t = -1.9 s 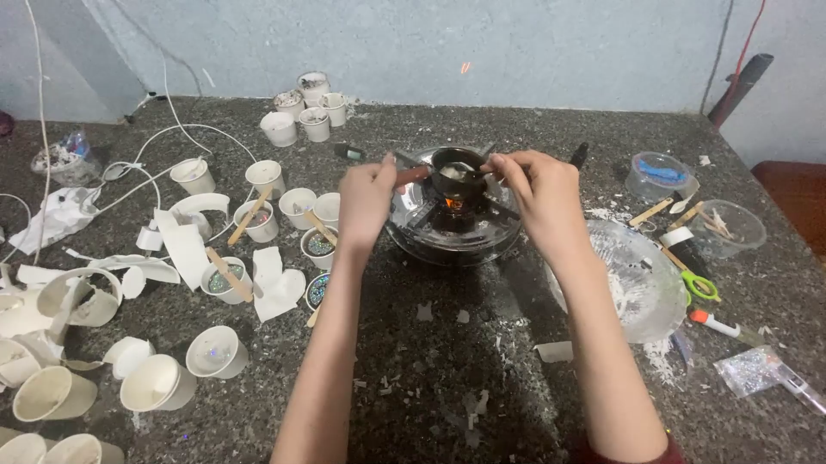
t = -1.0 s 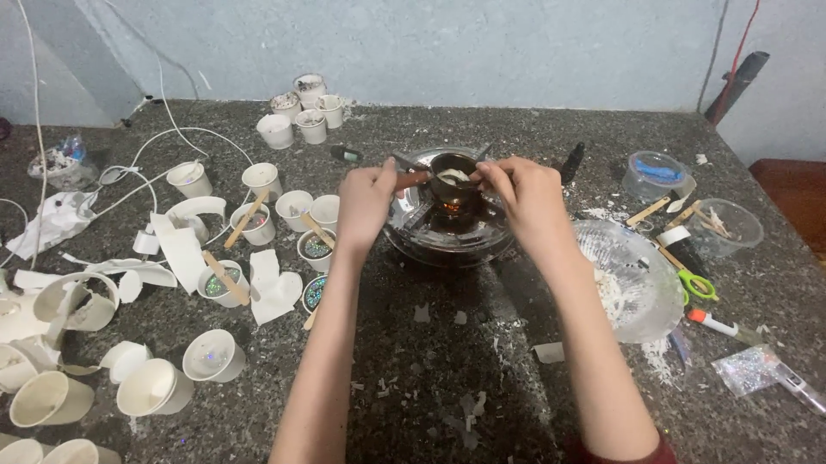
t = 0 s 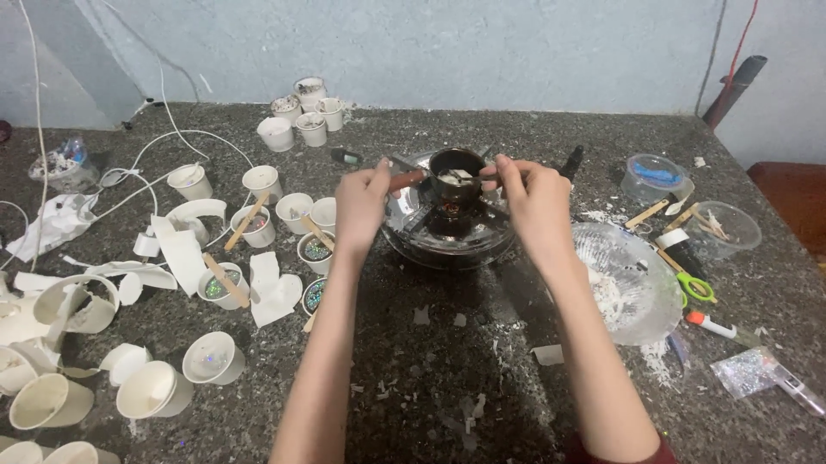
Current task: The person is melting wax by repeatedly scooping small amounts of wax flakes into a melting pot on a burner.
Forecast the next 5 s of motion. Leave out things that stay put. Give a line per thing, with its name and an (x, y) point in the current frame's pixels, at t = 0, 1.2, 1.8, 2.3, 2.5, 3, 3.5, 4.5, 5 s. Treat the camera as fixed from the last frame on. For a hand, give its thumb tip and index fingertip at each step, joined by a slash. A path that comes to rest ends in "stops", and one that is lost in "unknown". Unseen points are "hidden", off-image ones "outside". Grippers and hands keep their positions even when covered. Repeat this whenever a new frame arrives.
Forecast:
small metal spoon: (488, 178) (495, 161) (483, 177) (476, 174) (480, 168) (474, 176) (484, 172) (482, 182) (482, 174)
right hand: (499, 160)/(482, 178) (518, 152)/(507, 158) (495, 170)/(492, 180) (485, 168)/(483, 182) (497, 158)/(487, 171) (484, 166)/(485, 180) (496, 159)/(486, 175) (496, 159)/(500, 189) (494, 164)/(490, 180)

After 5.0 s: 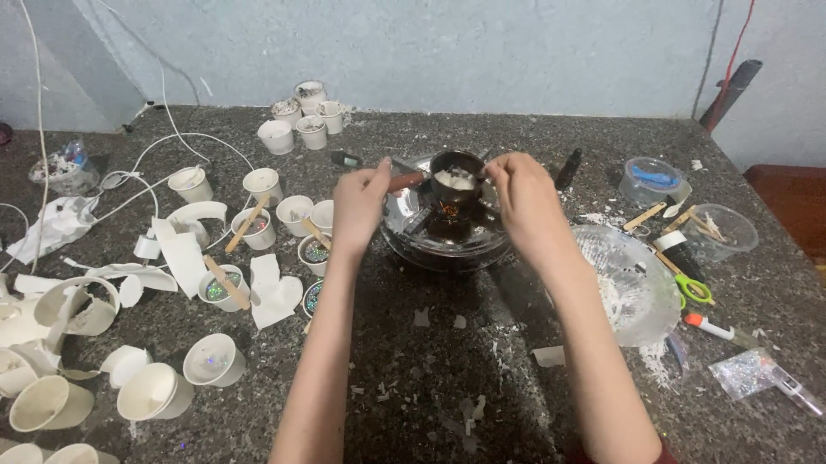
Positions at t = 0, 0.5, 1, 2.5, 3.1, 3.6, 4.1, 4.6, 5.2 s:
right hand: (493, 167)/(490, 183) (510, 149)/(495, 157) (514, 150)/(494, 162) (498, 154)/(481, 165) (515, 147)/(496, 163) (501, 153)/(479, 168) (511, 153)/(492, 165) (508, 154)/(486, 171) (498, 156)/(474, 170)

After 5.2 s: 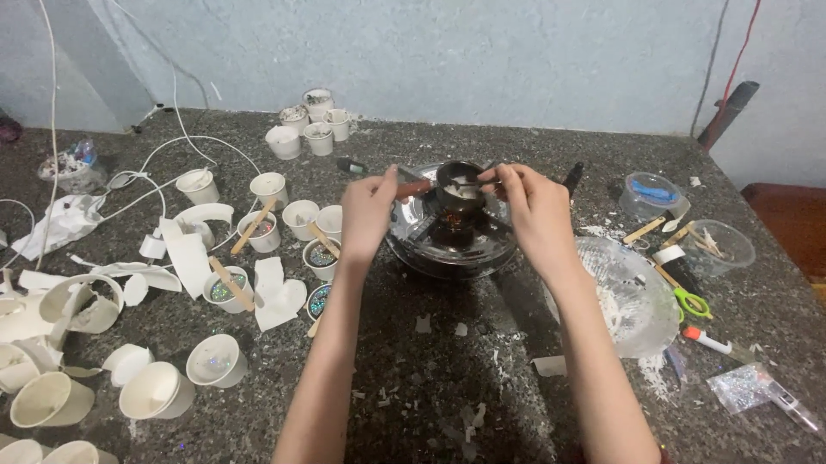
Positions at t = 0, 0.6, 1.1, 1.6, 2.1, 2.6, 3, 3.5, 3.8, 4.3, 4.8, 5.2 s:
right hand: (504, 167)/(480, 180) (518, 159)/(501, 176) (495, 170)/(476, 180) (514, 161)/(495, 180) (497, 169)/(479, 182) (493, 170)/(472, 182) (500, 167)/(474, 178) (512, 163)/(488, 172) (504, 166)/(480, 181) (523, 176)/(497, 186) (530, 153)/(505, 168) (502, 166)/(487, 182)

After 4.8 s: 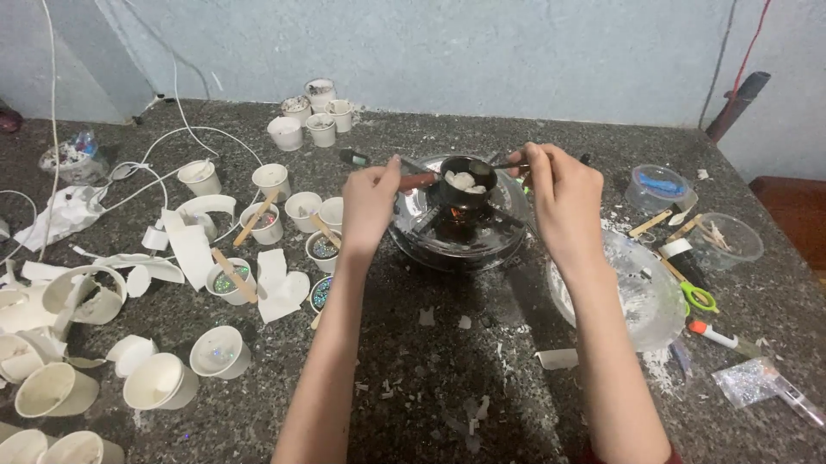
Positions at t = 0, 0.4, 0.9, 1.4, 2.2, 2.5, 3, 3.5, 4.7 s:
small metal spoon: (506, 165) (487, 174) (484, 180) (491, 171) (497, 165) (495, 174) (486, 185) (497, 166) (495, 180)
right hand: (537, 143)/(511, 159) (507, 156)/(493, 173) (511, 161)/(489, 179) (516, 164)/(495, 169) (519, 157)/(501, 163) (524, 153)/(502, 168) (509, 168)/(484, 188) (537, 148)/(502, 163) (524, 164)/(500, 173)

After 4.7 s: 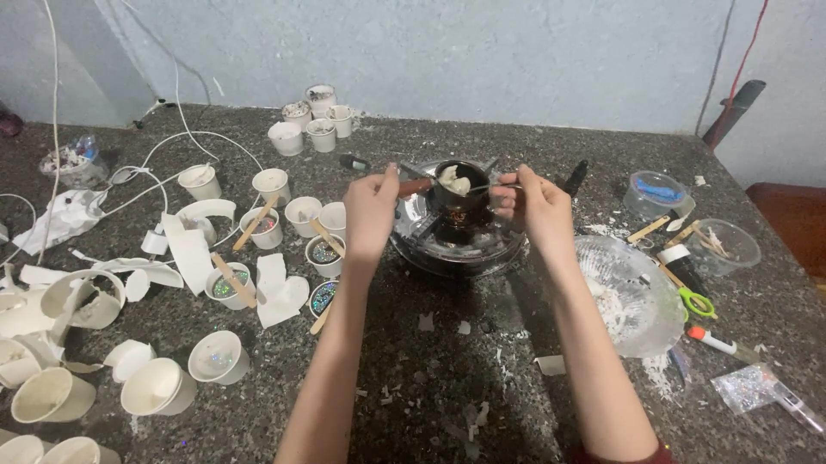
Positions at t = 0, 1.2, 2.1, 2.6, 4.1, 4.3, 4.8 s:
small metal spoon: (494, 186) (488, 178) (492, 165) (504, 170) (473, 185) (488, 181) (499, 176)
right hand: (523, 171)/(499, 179) (506, 162)/(488, 173) (518, 159)/(493, 165) (536, 156)/(511, 168) (486, 173)/(473, 186) (513, 166)/(493, 177) (520, 165)/(504, 167)

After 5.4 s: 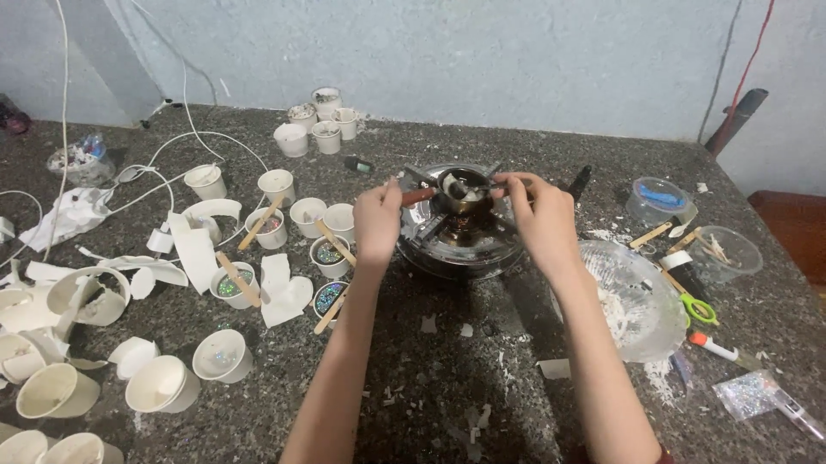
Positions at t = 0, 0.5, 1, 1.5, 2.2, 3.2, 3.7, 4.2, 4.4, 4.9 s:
small metal spoon: (490, 187) (501, 181) (499, 182) (492, 177) (495, 180) (499, 180) (512, 180) (508, 182) (505, 186) (494, 186)
right hand: (513, 181)/(494, 185) (527, 176)/(508, 181) (520, 176)/(506, 179) (509, 175)/(493, 175) (518, 175)/(496, 178) (522, 173)/(505, 178) (543, 175)/(516, 177) (540, 178)/(515, 181) (530, 179)/(510, 186) (510, 178)/(490, 179)

